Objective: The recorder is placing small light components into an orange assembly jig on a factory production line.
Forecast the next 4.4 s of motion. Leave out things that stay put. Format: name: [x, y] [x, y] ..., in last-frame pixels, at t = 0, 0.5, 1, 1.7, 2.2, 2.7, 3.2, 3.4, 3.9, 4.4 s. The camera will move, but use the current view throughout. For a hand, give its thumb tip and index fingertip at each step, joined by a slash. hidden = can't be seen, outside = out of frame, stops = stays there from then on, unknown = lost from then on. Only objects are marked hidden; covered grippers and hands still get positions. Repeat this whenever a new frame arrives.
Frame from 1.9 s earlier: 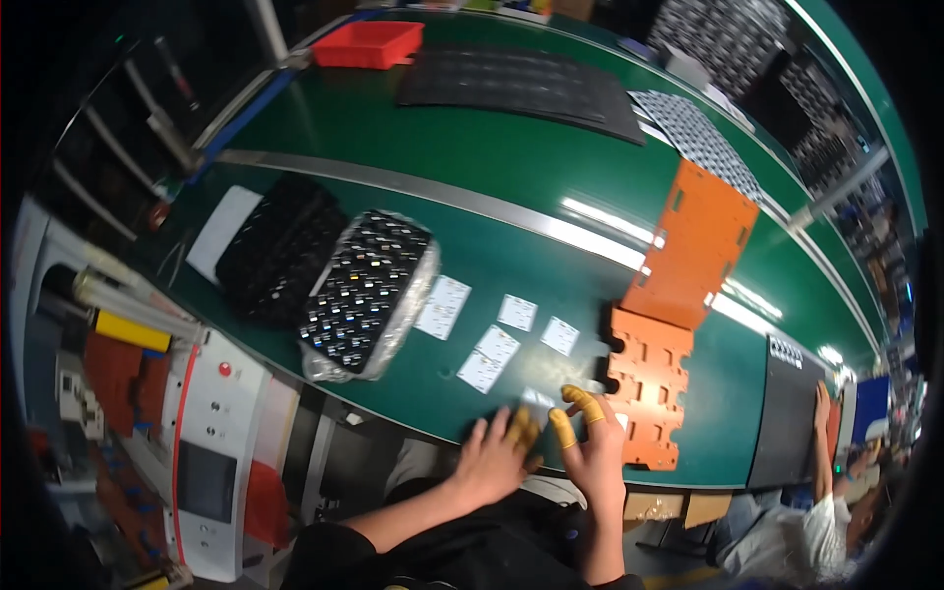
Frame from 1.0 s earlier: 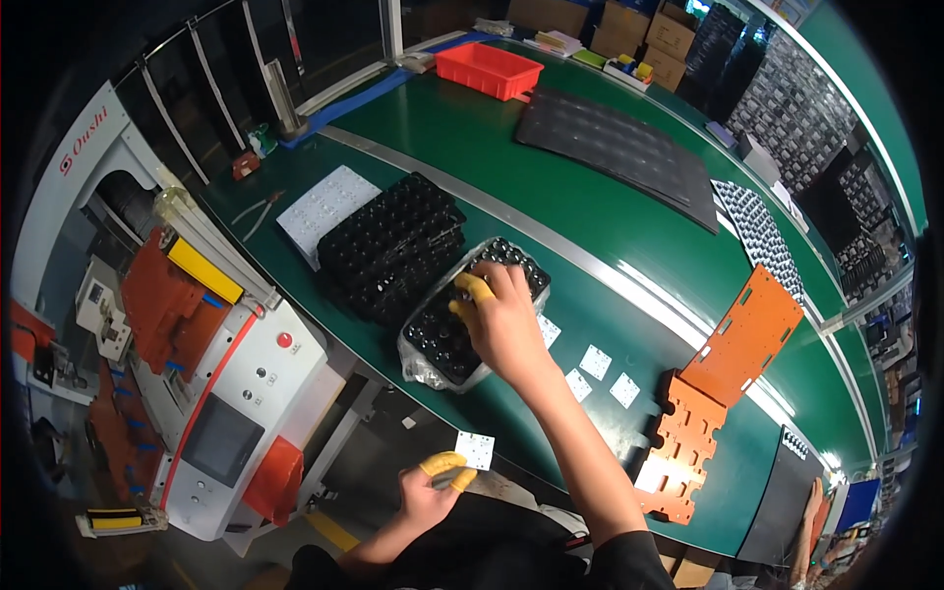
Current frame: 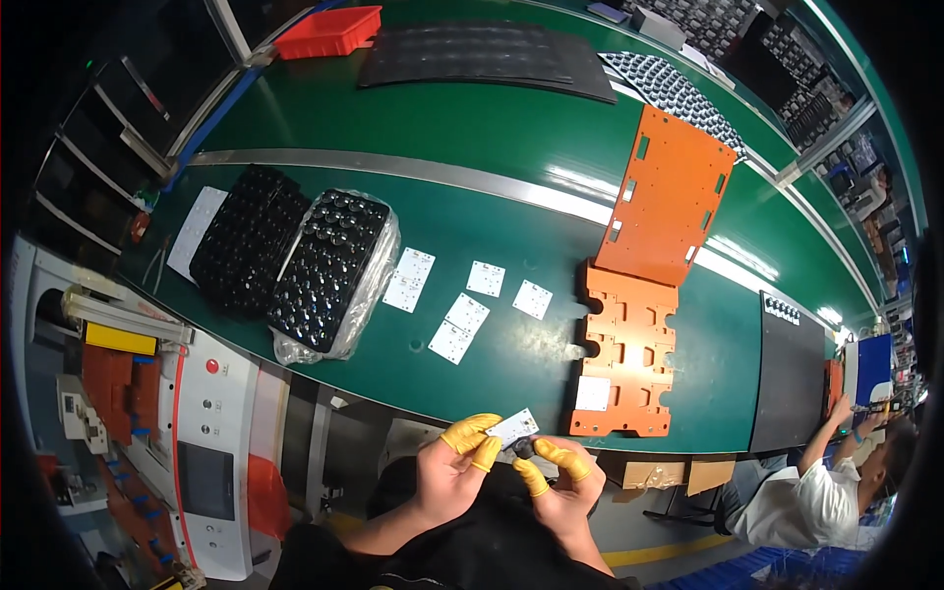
small white circuit board: [513, 429] [513, 433] [526, 467] [654, 399] [643, 415] stops
small white circuit board: [451, 341] [451, 341] [451, 341] [451, 341] [451, 341] [445, 364] [394, 421] [380, 424] [421, 399] [506, 424]
small black lens component: [524, 448] [521, 444] [532, 477] hidden hidden hidden hidden hidden hidden hidden
small black lens component: hidden hidden hidden hidden hidden hidden hidden hidden [468, 422] [503, 446]
left hand: [494, 444]/[496, 418] [508, 454]/[506, 428] [523, 474]/[529, 451] [574, 445]/[571, 369] [561, 435]/[572, 356] [459, 421]/[456, 381] [390, 447]/[397, 432] [387, 441]/[386, 430] [408, 418]/[401, 395] [478, 444]/[483, 418]
right hand: [517, 465]/[538, 447] [517, 462]/[529, 442] [565, 460]/[524, 479] [659, 402]/[656, 409] [650, 411]/[650, 425] [594, 389]/[606, 364] [347, 257]/[344, 233] [353, 258]/[350, 235] [456, 434]/[456, 407] [497, 462]/[516, 443]

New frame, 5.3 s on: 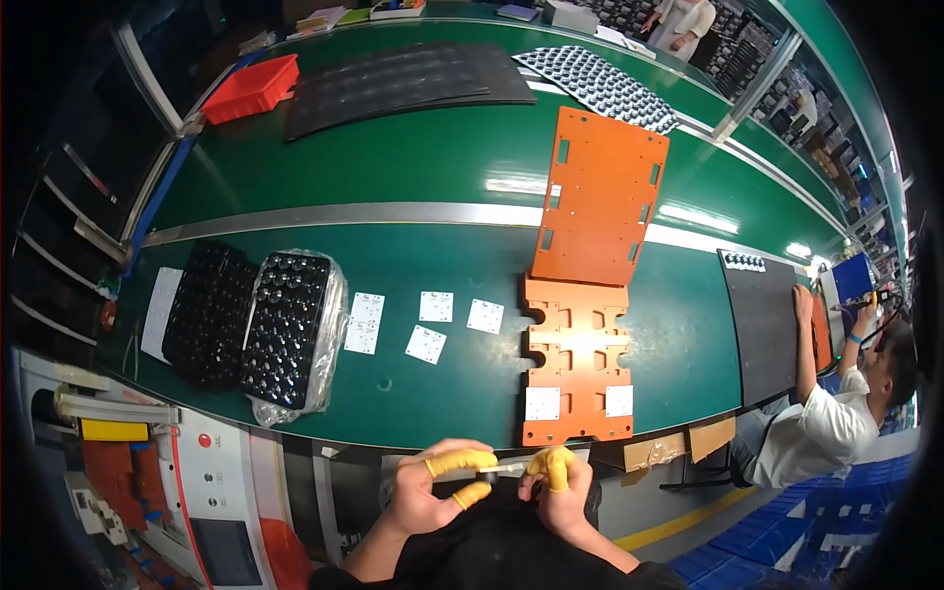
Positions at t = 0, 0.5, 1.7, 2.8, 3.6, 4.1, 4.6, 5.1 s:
small white circuit board: [504, 468] [516, 543] [616, 361] stops
small white circuit board: [426, 345] [426, 345] [447, 396] [393, 482] [472, 422] [497, 425] [512, 472] [606, 379]
small black lens component: hidden hidden hidden hidden [486, 438] [497, 436] [501, 476] hidden
left hand: [490, 488]/[486, 462] [498, 532]/[521, 518] [458, 439]/[446, 407] [399, 491]/[386, 487] [457, 441]/[456, 420] [480, 451]/[476, 427] [492, 482]/[498, 460] [494, 397]/[485, 360]
right hand: [540, 460]/[515, 471] [521, 524]/[508, 525] [626, 358]/[630, 366] [290, 304]/[282, 285] [486, 458]/[497, 431] [498, 453]/[502, 431] [541, 434]/[509, 471] [614, 374]/[608, 373]

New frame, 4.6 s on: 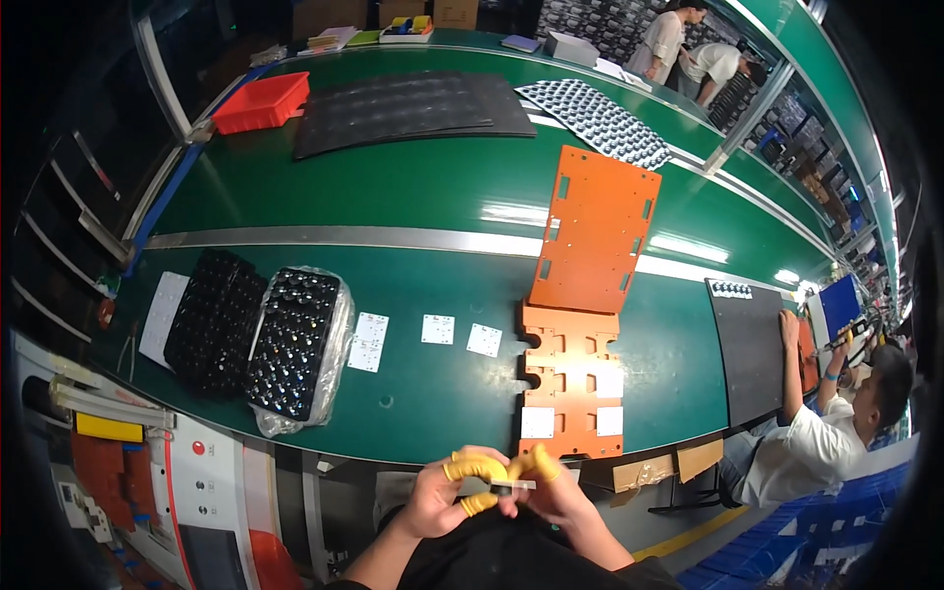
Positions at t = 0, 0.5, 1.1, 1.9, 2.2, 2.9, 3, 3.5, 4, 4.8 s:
small white circuit board: [512, 484] [599, 400] [615, 349] stops
small white circuit board: [484, 341] [484, 341] [461, 385] [462, 395] [461, 396] [469, 404] [470, 405] [459, 425] [443, 425] [477, 419]
left hand: [492, 494]/[498, 473] [492, 417]/[485, 381] [478, 424]/[465, 397] [468, 423]/[461, 408] [464, 424]/[459, 409] [468, 430]/[463, 415] [468, 431]/[460, 411] [462, 435]/[455, 415] [458, 427]/[456, 413] [466, 429]/[468, 411]
right hand: [538, 450]/[506, 486] [606, 396]/[601, 396] [624, 349]/[620, 359] [620, 347]/[613, 354] [617, 347]/[610, 352] [616, 348]/[610, 353] [617, 347]/[612, 351] [428, 361]/[429, 354] [318, 301]/[318, 285] [501, 444]/[508, 424]

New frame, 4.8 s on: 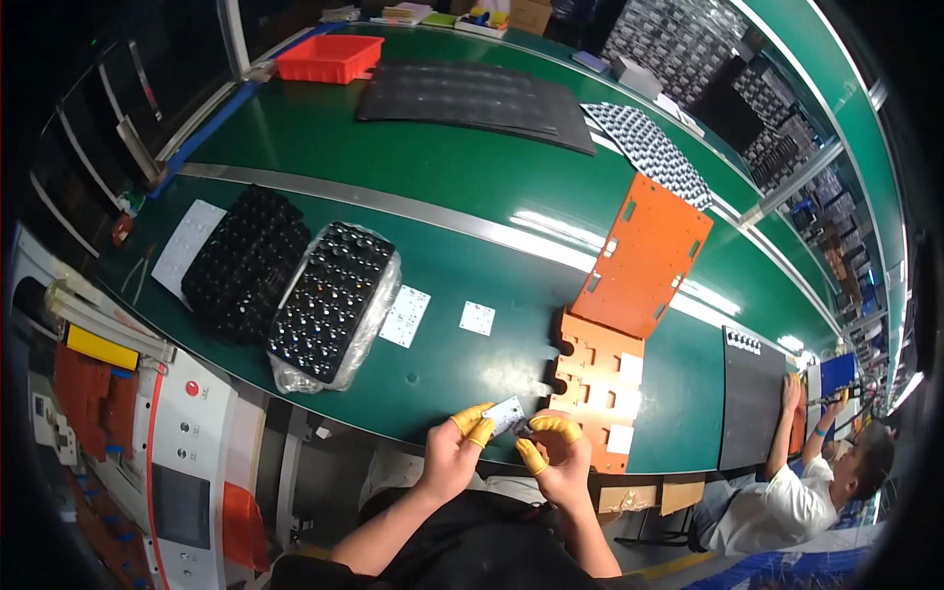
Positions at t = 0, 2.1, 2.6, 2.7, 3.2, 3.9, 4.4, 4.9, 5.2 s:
small white circuit board: [503, 416] [560, 441] [569, 385] [569, 384] [568, 384] [566, 392] stops
small white circuit board: [476, 319] [476, 319] [476, 319] [476, 319] [476, 319] [469, 430] [390, 448] [484, 439] [517, 453]
small black lens component: [522, 429] [537, 451] hidden hidden hidden hidden hidden hidden hidden
small black lens component: hidden hidden hidden hidden hidden hidden hidden [487, 460] [512, 472]
left hand: [487, 424]/[491, 406] [529, 470]/[534, 441] [539, 400]/[538, 399] [542, 396]/[538, 396] [547, 395]/[544, 409] [472, 462]/[470, 435] [382, 460]/[386, 449] [465, 458]/[462, 425] [490, 471]/[494, 437]
right hand: [519, 444]/[531, 426] [530, 470]/[542, 461] [534, 440]/[558, 409] [538, 436]/[557, 407] [550, 429]/[559, 406] [362, 324]/[355, 295] [315, 327]/[327, 310] [488, 477]/[501, 459] [510, 486]/[526, 471]

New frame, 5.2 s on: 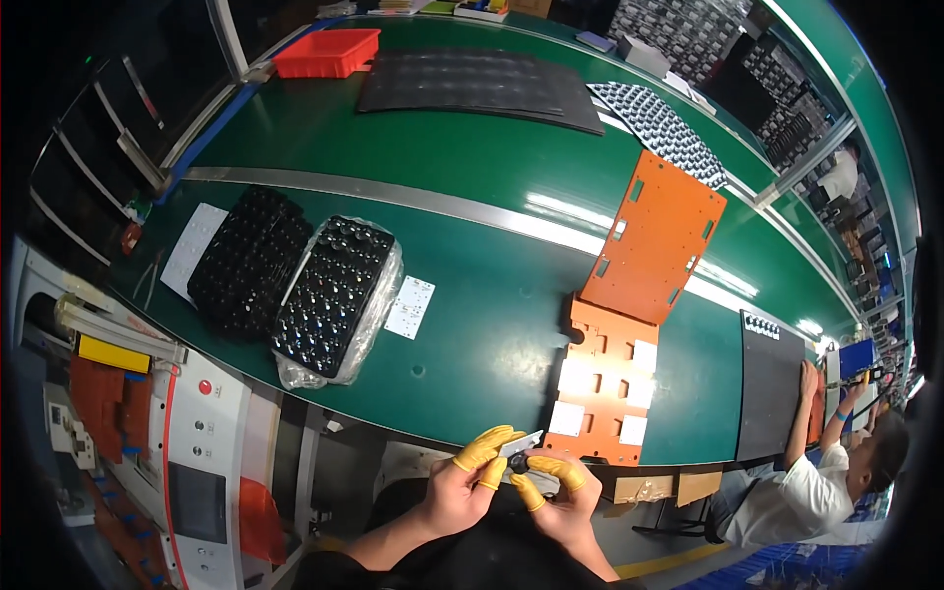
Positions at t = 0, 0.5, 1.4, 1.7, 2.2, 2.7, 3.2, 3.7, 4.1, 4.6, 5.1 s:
small white circuit board: [521, 444] [534, 453] [529, 446] [559, 443] [567, 333] [568, 332] [566, 336] [573, 338] hidden hidden hidden
orange hinged assembly jig: [611, 347] [611, 347] [611, 347] [611, 347] [611, 347] [611, 347] [611, 347] [610, 351] [606, 384] [606, 387] [680, 417]
left hand: [495, 463]/[499, 428] [507, 469]/[518, 441] [529, 474]/[531, 453] [538, 459]/[541, 431] [544, 350]/[553, 356] [550, 344]/[548, 353] [557, 345]/[554, 343] [514, 375]/[525, 364] stops
right hand: [515, 478]/[532, 463] [520, 485]/[537, 466] [530, 471]/[532, 461] [547, 458]/[552, 449] [549, 385]/[563, 358] [563, 367]/[568, 337] [578, 350]/[581, 331] [727, 296]/[689, 290] [659, 458]/[651, 442] [621, 394]/[624, 400] [681, 423]/[673, 438]

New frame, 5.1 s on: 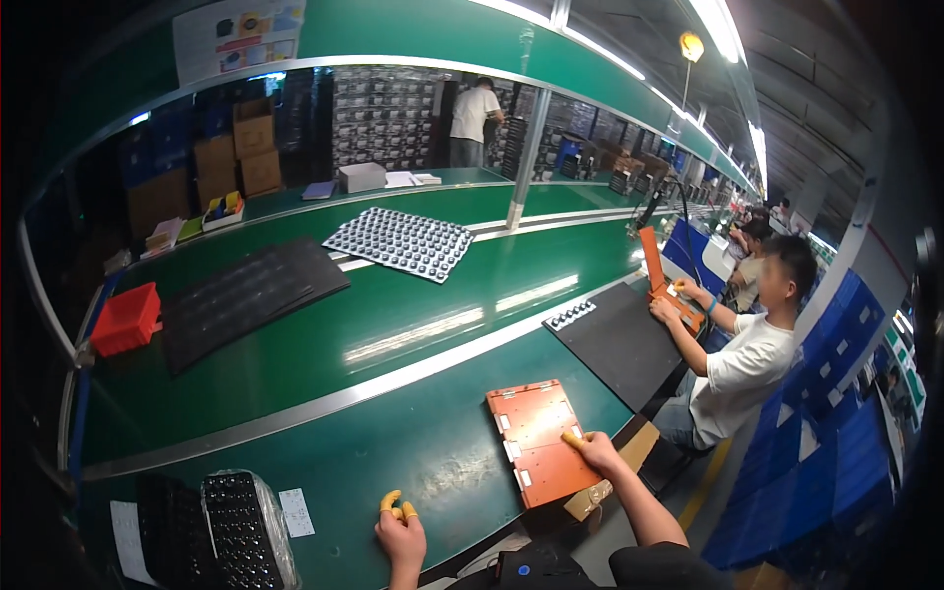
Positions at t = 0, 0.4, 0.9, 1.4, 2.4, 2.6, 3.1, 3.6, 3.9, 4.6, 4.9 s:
orange hinged assembly jig: [543, 441] [578, 438] [584, 403] [557, 409] stops
large white circuit board panel: [128, 540] [128, 540] [128, 540] [128, 540] [128, 540] [128, 540] [132, 541] hidden [242, 482] [379, 470] [372, 479]
left hand: [407, 507]/[401, 496] [407, 507]/[402, 496] [407, 505]/[401, 494] [391, 484]/[400, 497] [390, 528]/[386, 519] [175, 581]/[162, 575] [145, 577]/[155, 589] unknown
right hand: [564, 436]/[573, 447] [597, 435]/[600, 451] [596, 398]/[619, 388] [404, 445]/[423, 455] [414, 431]/[415, 445] [406, 431]/[408, 447] [404, 427]/[409, 448] [396, 428]/[404, 448] [392, 441]/[373, 467] [398, 436]/[390, 453] [394, 438]/[377, 459]

